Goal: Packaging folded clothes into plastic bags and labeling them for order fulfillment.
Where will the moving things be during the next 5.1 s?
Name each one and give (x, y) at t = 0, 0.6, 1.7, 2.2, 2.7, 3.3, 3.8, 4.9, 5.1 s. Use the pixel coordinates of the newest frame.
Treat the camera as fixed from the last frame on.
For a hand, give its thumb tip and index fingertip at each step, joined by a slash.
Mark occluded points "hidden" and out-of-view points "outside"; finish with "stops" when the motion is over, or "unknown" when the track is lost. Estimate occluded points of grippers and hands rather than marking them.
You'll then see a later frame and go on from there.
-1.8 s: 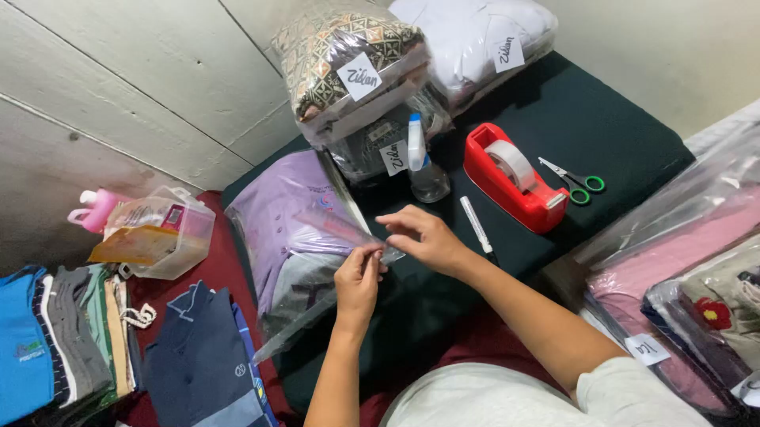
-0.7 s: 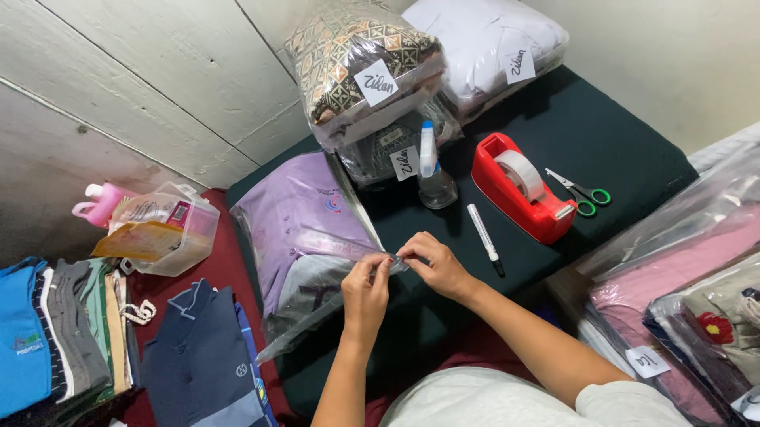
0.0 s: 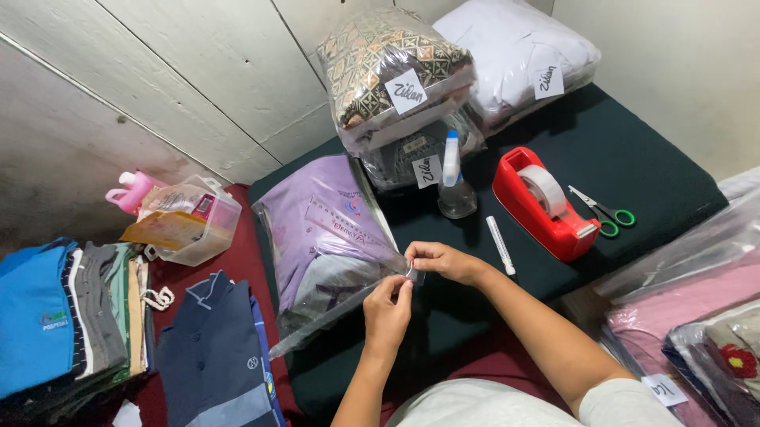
clear plastic bag of folded clothes with a purple shirt: (323, 243) (323, 240) (323, 239) (323, 240) (321, 243) (317, 246) (312, 245) (307, 247) (305, 249)
clear plastic ruler: (350, 234) (351, 248) (354, 247) (353, 245) (348, 241) (340, 233) (311, 249) (314, 243) (311, 243)
left hand: (407, 281)/(406, 278) (404, 273)/(403, 276) (381, 269)/(367, 253) (383, 261)/(376, 263) (385, 260)/(374, 244) (375, 257)/(369, 247) (362, 272)/(358, 266) stops
right hand: (413, 266)/(410, 267) (404, 267)/(404, 262) (407, 276)/(398, 268) (409, 267)/(407, 261) (402, 264)/(400, 259) (409, 246)/(395, 249) (516, 220)/(515, 211) (600, 215)/(590, 220) (605, 225)/(601, 231)

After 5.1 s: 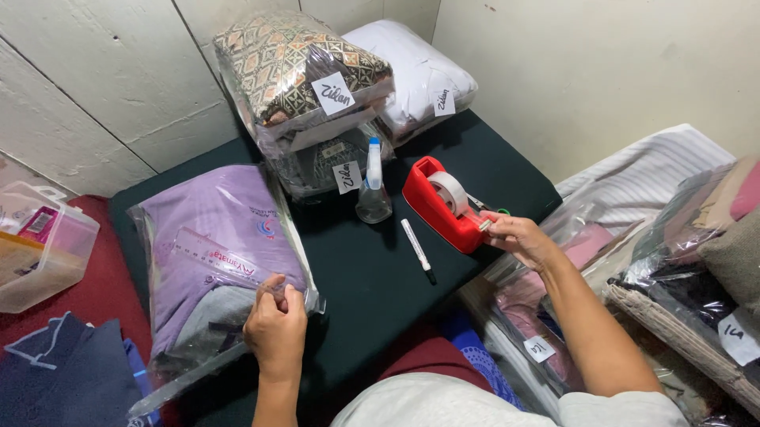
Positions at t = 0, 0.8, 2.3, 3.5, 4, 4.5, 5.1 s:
clear plastic bag of folded clothes with a purple shirt: (220, 270) (225, 268) (226, 263) (224, 266) (215, 265) (207, 260) (202, 267)
clear plastic ruler: (227, 262) (241, 276) (231, 273) (236, 275) (238, 267) (242, 232) (248, 235)
left hand: (289, 287)/(283, 286) (285, 293)/(279, 287) (288, 294)/(279, 288) (286, 293)/(278, 287) (282, 288)/(277, 282) (279, 280)/(273, 273) (281, 274)/(274, 265)
right hand: (494, 226)/(492, 231) (493, 233)/(494, 239) (316, 304)/(313, 291) (311, 293)/(307, 268) (308, 281)/(314, 261) (312, 271)/(319, 261) outside

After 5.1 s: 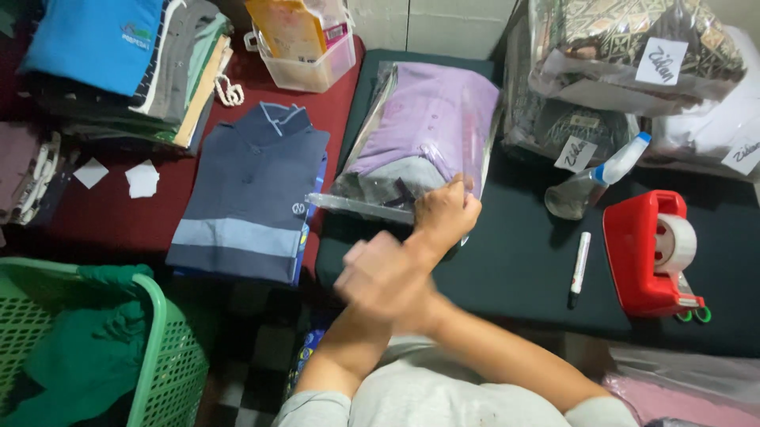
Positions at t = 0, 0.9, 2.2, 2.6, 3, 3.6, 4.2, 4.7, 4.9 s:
clear plastic ruler: (473, 145) (462, 152) (545, 165) (554, 196) (489, 173) (556, 180) (479, 151) (420, 136) (394, 136)
left hand: (469, 195)/(468, 184) (468, 203)/(466, 190) (480, 227)/(477, 217) (480, 243)/(480, 231) (462, 211)/(456, 208) (356, 153)/(355, 157) (363, 234)/(355, 216) (363, 233)/(365, 231) (362, 233)/(352, 225)
right hand: (358, 294)/(347, 277) (476, 211)/(470, 213) (526, 216)/(520, 209) (507, 227)/(493, 219) (457, 239)/(469, 215) (526, 234)/(524, 225) (514, 204)/(501, 187) (382, 192)/(375, 186) (368, 200)/(373, 197)

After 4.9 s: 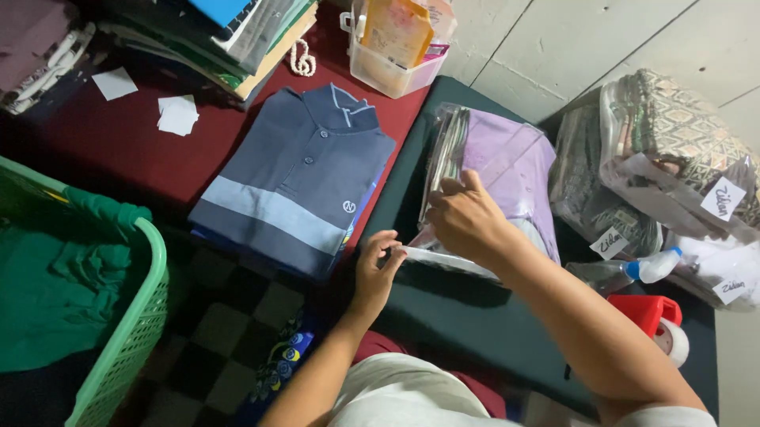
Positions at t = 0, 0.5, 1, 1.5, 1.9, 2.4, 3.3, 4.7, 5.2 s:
clear plastic bag of folded clothes with a purple shirt: (490, 190) (488, 189) (489, 187) (488, 189) (487, 186) (491, 186) (491, 193) (493, 209) (495, 208)
clear plastic ruler: (489, 178) (481, 179) (483, 187) (485, 190) (491, 187) (478, 196) (482, 190) (445, 196) (433, 189)
left hand: (403, 252)/(394, 240) (406, 250)/(398, 245) (407, 248)/(415, 247) (417, 245)/(421, 247) (416, 245)/(420, 246) (423, 260)/(425, 246) (422, 255)/(420, 249) (438, 258)/(443, 258) (432, 253)/(436, 251)
right hand: (438, 225)/(443, 225) (432, 235)/(434, 235) (433, 239)/(426, 231) (440, 239)/(436, 228) (441, 236)/(442, 231) (446, 233)/(450, 232) (437, 233)/(441, 227) (577, 377)/(582, 366) (681, 412)/(653, 412)

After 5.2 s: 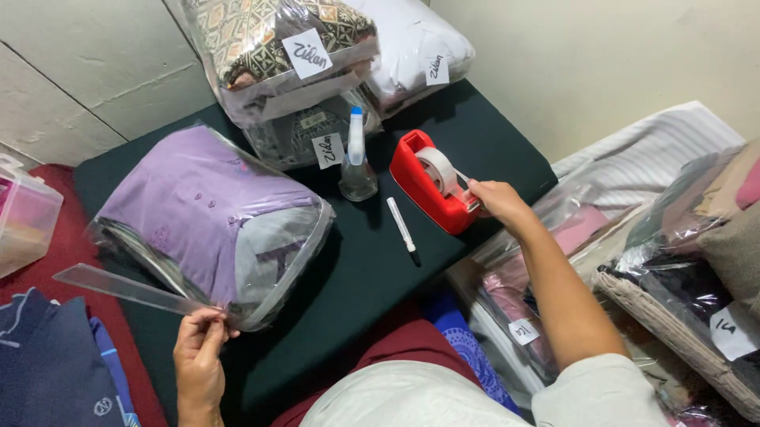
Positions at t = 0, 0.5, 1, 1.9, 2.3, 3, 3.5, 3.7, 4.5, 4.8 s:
clear plastic bag of folded clothes with a purple shirt: (214, 225) (214, 227) (210, 227) (213, 229) (199, 231) (184, 236) (183, 233) stops
clear plastic ruler: (137, 292) (149, 286) (145, 288) (155, 280) (141, 280) (180, 244) (176, 243) (172, 245) (157, 247) (157, 246)
left hand: (217, 321)/(218, 315) (223, 320)/(223, 314) (221, 322)/(222, 315) (225, 315)/(225, 309) (213, 316)/(211, 306) (214, 308)/(212, 295) (210, 318)/(197, 306) (213, 317)/(202, 308) (231, 336)/(227, 334) (235, 328)/(230, 327)
right hand: (472, 182)/(465, 199) (472, 192)/(462, 189) (489, 213)/(486, 220) (494, 218)/(493, 218) (325, 313)/(311, 292) (246, 317)/(230, 310) (240, 315)/(208, 305) (236, 313)/(205, 307) (231, 304)/(188, 294) (230, 304)/(189, 295)

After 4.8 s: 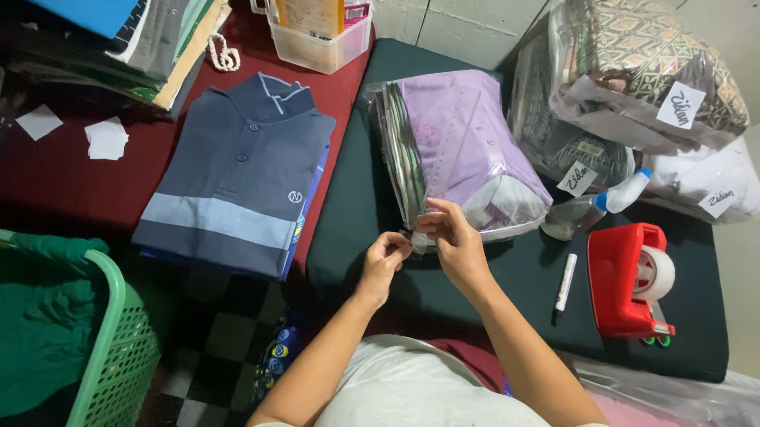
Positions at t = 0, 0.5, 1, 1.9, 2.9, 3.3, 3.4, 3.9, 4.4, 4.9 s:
clear plastic bag of folded clothes with a purple shirt: (457, 157) (454, 159) (454, 160) (452, 161) (453, 163) (452, 156) (455, 157) (457, 161) (459, 162) (480, 160)
clear plastic ruler: (446, 154) (446, 156) (442, 160) (446, 166) (444, 166) (443, 159) (436, 163) (440, 151) (747, 229) (574, 317)
left hand: (408, 247)/(405, 243) (414, 242)/(407, 242) (414, 239)/(402, 233) (407, 232)/(399, 218) (402, 228)/(400, 222) (401, 231)/(395, 226) (414, 235)/(406, 226) (414, 230)/(409, 229) (406, 233)/(403, 229) (479, 240)/(486, 227)
right hand: (438, 233)/(429, 201) (435, 236)/(427, 204) (429, 240)/(424, 207) (417, 245)/(408, 231) (415, 242)/(409, 227) (433, 205)/(443, 191) (430, 189)/(448, 165) (429, 176)/(428, 172) (706, 321)/(698, 316) (610, 279)/(597, 267)

